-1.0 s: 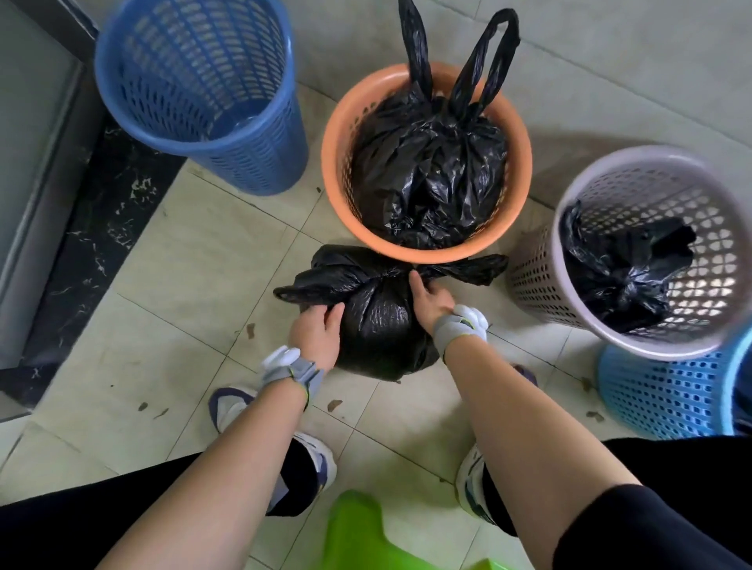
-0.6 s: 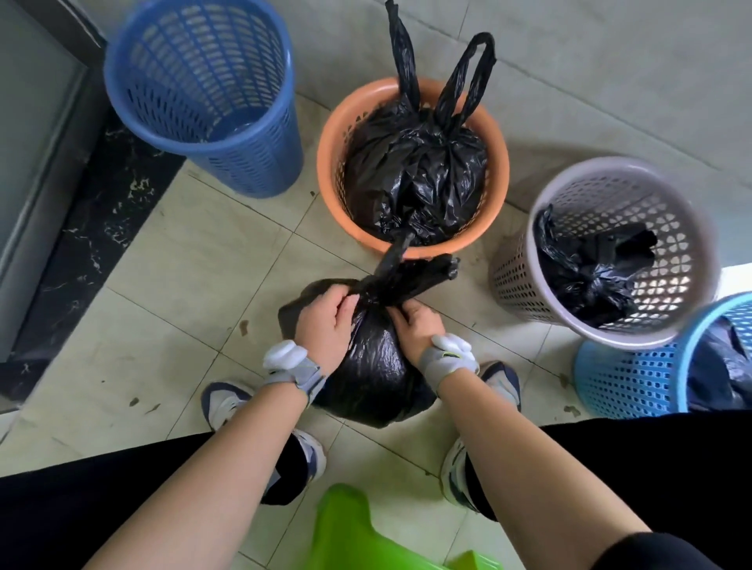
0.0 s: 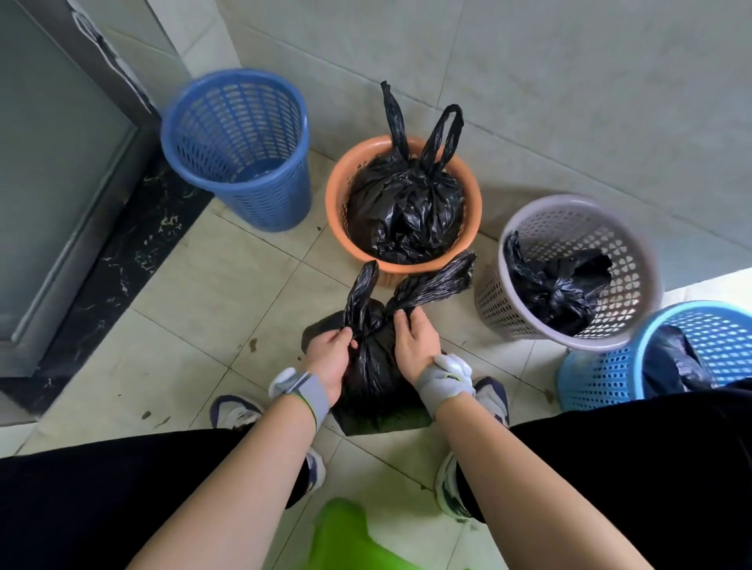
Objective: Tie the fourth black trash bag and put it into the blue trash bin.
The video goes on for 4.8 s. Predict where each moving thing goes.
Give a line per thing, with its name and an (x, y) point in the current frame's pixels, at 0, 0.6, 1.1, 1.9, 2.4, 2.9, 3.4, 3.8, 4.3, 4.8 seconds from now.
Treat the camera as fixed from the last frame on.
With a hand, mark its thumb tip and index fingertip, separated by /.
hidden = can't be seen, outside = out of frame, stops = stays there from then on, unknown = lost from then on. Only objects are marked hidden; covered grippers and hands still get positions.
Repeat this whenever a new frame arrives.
black plastic trash bag: (372, 362) (379, 374) (381, 375) (376, 378) (376, 373) (373, 402) (344, 325) (377, 362) (345, 385) (358, 379)
left hand: (350, 327)/(356, 343) (334, 331)/(337, 329) (354, 300)/(349, 309) (340, 290)/(353, 312) (345, 298)/(316, 325) (334, 307)/(364, 323) (347, 328)/(319, 327) (352, 373)/(330, 346) (310, 314)/(304, 306) (329, 319)/(340, 298)
right hand: (398, 311)/(400, 329) (399, 342)/(390, 327) (391, 336)/(386, 325) (371, 333)/(363, 322) (394, 289)/(374, 313) (404, 274)/(396, 268) (415, 318)/(409, 318) (386, 326)/(360, 291) (386, 347)/(379, 345) (395, 345)/(398, 343)

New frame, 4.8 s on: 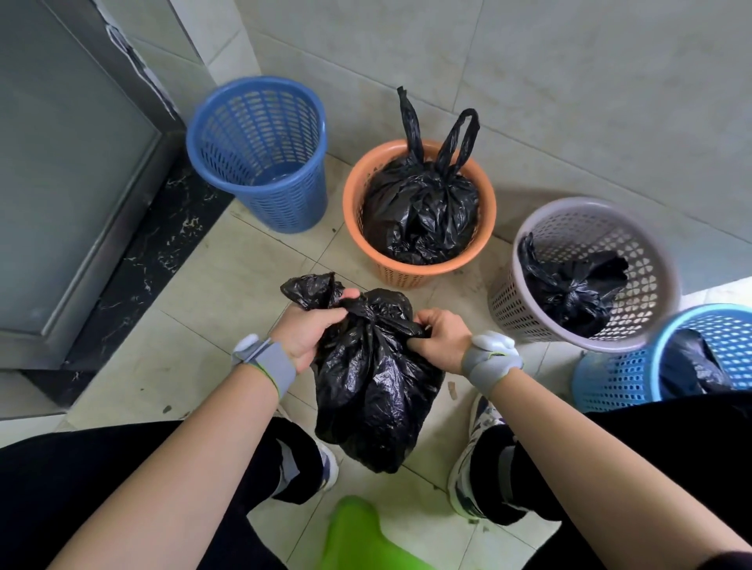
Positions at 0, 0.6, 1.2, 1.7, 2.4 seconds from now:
black plastic trash bag: (374, 376) (355, 330) (359, 350) (345, 338) (249, 64)
left hand: (347, 316)/(357, 297) (355, 307)/(338, 290) (364, 322)/(345, 318) (323, 295)/(323, 287) (177, 61)/(167, 60)
right hand: (410, 343)/(413, 342) (391, 346)/(401, 342) (388, 316)/(389, 318) (388, 307)/(394, 307) (327, 104)/(332, 95)

